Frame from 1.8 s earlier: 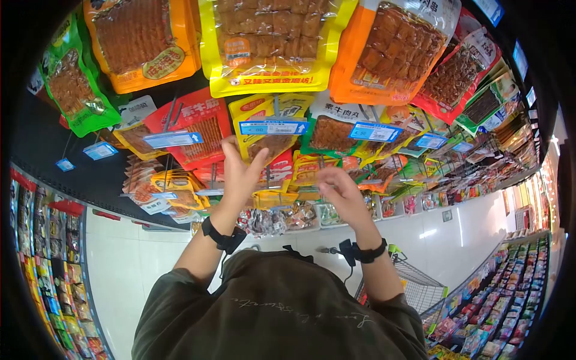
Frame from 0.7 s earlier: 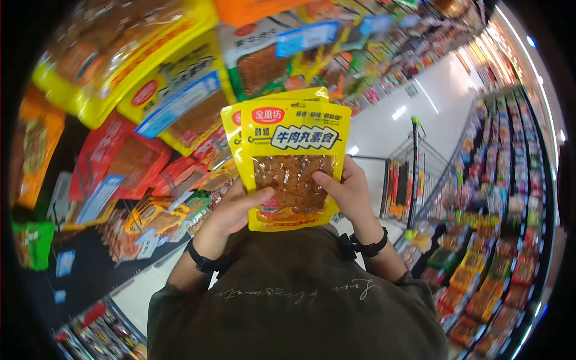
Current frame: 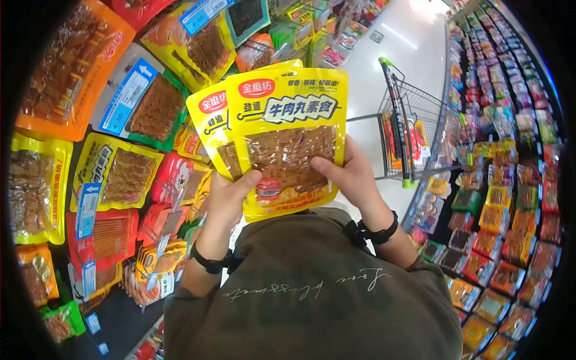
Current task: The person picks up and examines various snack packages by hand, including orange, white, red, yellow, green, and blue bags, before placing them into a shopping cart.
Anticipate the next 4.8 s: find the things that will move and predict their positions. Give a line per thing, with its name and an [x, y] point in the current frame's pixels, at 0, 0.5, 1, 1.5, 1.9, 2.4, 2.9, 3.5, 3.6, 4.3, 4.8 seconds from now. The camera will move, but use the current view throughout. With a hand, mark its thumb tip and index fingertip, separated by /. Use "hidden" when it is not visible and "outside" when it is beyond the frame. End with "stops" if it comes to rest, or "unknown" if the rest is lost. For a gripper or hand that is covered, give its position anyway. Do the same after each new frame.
yellow vegetarian beef-ball snack packet: [288, 144] [438, 83] [459, 87] [427, 96] [429, 96] [423, 92] [404, 88] [417, 106] [431, 112] [429, 138] [429, 136]
yellow vegetarian beef-ball snack packet: [219, 135] [304, 105] [344, 89] [376, 98] [359, 94] [382, 94] [365, 72] [409, 97] [427, 95] [425, 134] hidden
left hand: [258, 171]/[254, 148] [305, 127]/[279, 113] [344, 102]/[320, 89] [359, 90]/[353, 89] [379, 93]/[391, 104] [392, 82]/[407, 90] [383, 91]/[369, 87] [398, 108]/[385, 100] [387, 106]/[375, 103] [359, 125]/[354, 124] [358, 127]/[355, 125]
right hand: [314, 161]/[317, 137] [423, 80]/[406, 77] [444, 87]/[432, 87] [439, 81]/[424, 81] [431, 82]/[412, 85] [435, 101]/[412, 81] [412, 99]/[408, 84] [422, 114]/[412, 108] [437, 118]/[431, 113] [424, 132]/[417, 136] [409, 120]/[409, 107]

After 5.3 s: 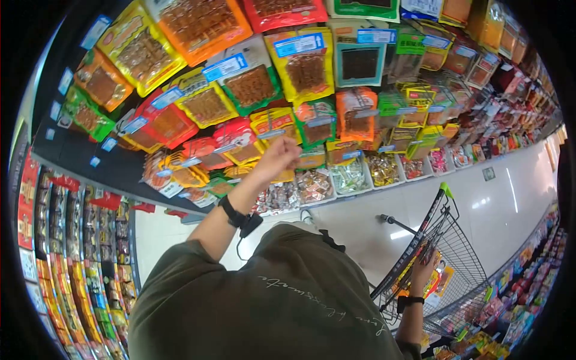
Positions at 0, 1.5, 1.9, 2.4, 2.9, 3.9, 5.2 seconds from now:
white and green snack packets: [248, 81] [250, 88] [253, 86] [246, 94] [247, 126] [309, 120] [355, 148]
white and green snack packet: hidden hidden hidden [238, 85] [247, 117] [301, 110] [290, 122]
wire shopping cart with green corners: [436, 274] [410, 207] [414, 164] stops
left hand: [297, 151]/[297, 144] [244, 91]/[229, 88] [243, 89]/[239, 85] [233, 105]/[232, 95] [235, 140]/[236, 120] [297, 123]/[300, 108] [271, 124]/[279, 120]
right hand: [419, 257]/[436, 247] [330, 166]/[323, 148] [287, 163]/[282, 146] [291, 153]/[284, 140] [381, 244]/[378, 236] [300, 131]/[335, 112] [369, 124]/[357, 127]

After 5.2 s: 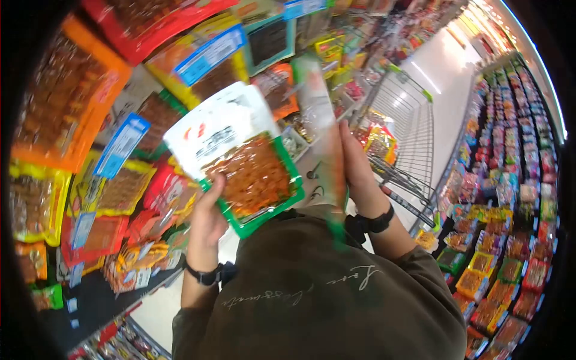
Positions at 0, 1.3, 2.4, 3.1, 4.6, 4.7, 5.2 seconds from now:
white and green snack packets: [324, 148] [395, 139] [288, 164] [402, 142] [410, 133] [408, 129] [363, 135]
white and green snack packet: [238, 160] [229, 177] [240, 171] [410, 131] [421, 128] [419, 125] [381, 128]
left hand: [221, 178]/[220, 162] [202, 168]/[221, 159] [238, 173]/[252, 162] [243, 153]/[284, 159] [350, 135]/[343, 133] [336, 133]/[330, 132] [293, 153]/[287, 151]
right hand: [341, 123]/[322, 128] [385, 126]/[351, 109] [292, 168]/[285, 152] [394, 141]/[377, 119] [428, 133]/[429, 130] [427, 129]/[427, 127] [397, 141]/[395, 143]

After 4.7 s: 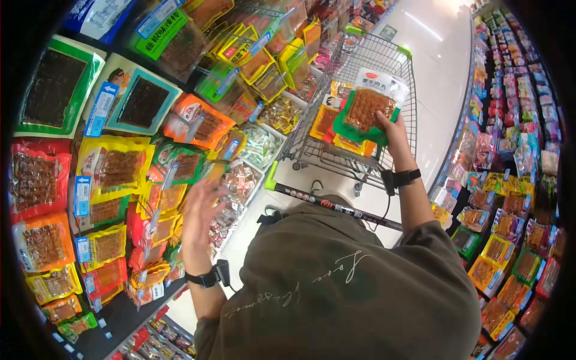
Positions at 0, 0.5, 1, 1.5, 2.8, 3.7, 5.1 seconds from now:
white and green snack packets: [370, 108] [326, 121] stops
white and green snack packet: [367, 108] [325, 120] hidden hidden hidden hidden hidden
yellow cartoon-girl skewer snack packet: [115, 168] [115, 168] [115, 168] [113, 159] [176, 201] [183, 203] [283, 111]
yellow cartoon-girl skewer snack packet: hidden hidden hidden [110, 162] [158, 217] [161, 228] [168, 216]
yellow cartoon-girl skewer snack packet: hidden hidden hidden [109, 163] [157, 216] [159, 230] [157, 219]
yellow cartoon-girl skewer snack packet: hidden hidden hidden [108, 164] [155, 216] [158, 231] [153, 221]
left hand: [200, 189]/[209, 180] [178, 214]/[185, 204] [124, 201]/[114, 201] [117, 173]/[102, 174] [168, 235]/[148, 208] [152, 244]/[153, 216] [149, 233]/[152, 210]
right hand: [379, 112]/[382, 107] [347, 132]/[350, 132] [277, 169]/[267, 162] [260, 197]/[254, 188] [187, 235]/[181, 192] [197, 231]/[196, 212] [237, 169]/[192, 184]

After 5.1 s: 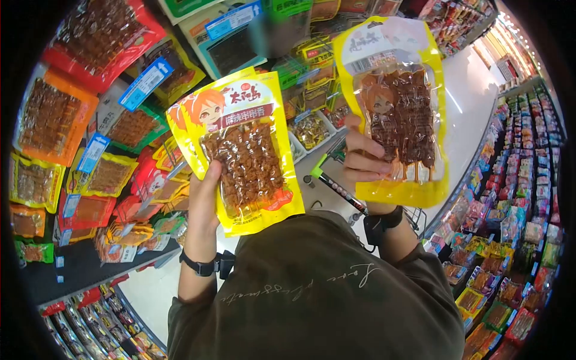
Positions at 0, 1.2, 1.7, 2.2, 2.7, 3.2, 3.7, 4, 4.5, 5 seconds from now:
yellow cartoon-girl skewer snack packet: [396, 112] [294, 144] [392, 140] [378, 156] [378, 156] [378, 156] [378, 156] [378, 156] hidden hidden
yellow cartoon-girl skewer snack packet: [245, 155] [250, 146] [269, 151] [306, 152] [376, 139] [418, 137] [421, 135] [419, 136] [387, 142] [375, 138]
yellow cartoon-girl skewer snack packet: [229, 153] [235, 134] [253, 135] [302, 117] [300, 136] [224, 184] [199, 218] [234, 184] [273, 141] [332, 142]
yellow cartoon-girl skewer snack packet: [223, 153] [223, 130] [235, 135] [289, 115] [312, 142] [259, 181] [271, 196] [279, 176] [259, 141] [341, 130]
left hand: [217, 161]/[221, 143] [258, 149]/[259, 136] [258, 146]/[261, 136] [319, 141]/[314, 127] [277, 142]/[291, 134] [270, 158]/[284, 160] [264, 181]/[284, 185] [252, 168]/[272, 174] [263, 151]/[276, 131] [302, 137]/[286, 121]
right hand: [390, 128]/[360, 120] [317, 142]/[315, 129] [405, 142]/[406, 139] [357, 147]/[351, 131] [407, 128]/[388, 119] [426, 138]/[413, 136] [415, 142]/[408, 134] [423, 144]/[407, 132] [408, 144]/[414, 139] [356, 142]/[349, 122]

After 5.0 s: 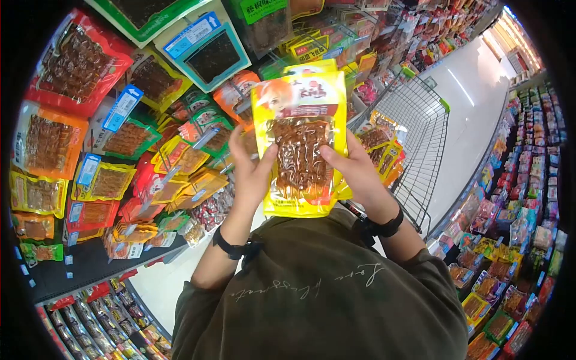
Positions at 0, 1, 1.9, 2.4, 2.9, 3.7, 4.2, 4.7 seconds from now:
yellow cartoon-girl skewer snack packet: [301, 148] [370, 134] [356, 139] [298, 154] [297, 148] [382, 149] [376, 148] [376, 148]
yellow cartoon-girl skewer snack packet: [311, 135] [174, 160] [169, 162] [259, 154] [297, 149] [380, 153] stops
left hand: [269, 145]/[256, 128] [168, 174]/[181, 161] [190, 178]/[196, 187] [244, 163]/[246, 140] [314, 157]/[306, 133] [248, 145]/[256, 145] [189, 99]/[175, 97] [193, 65]/[185, 65]
right hand: [322, 149]/[320, 126] [375, 149]/[364, 130] [334, 166]/[284, 164] [313, 149]/[312, 145] [336, 153]/[345, 141] [408, 148]/[400, 148] [396, 85]/[376, 75] [288, 91]/[285, 81]

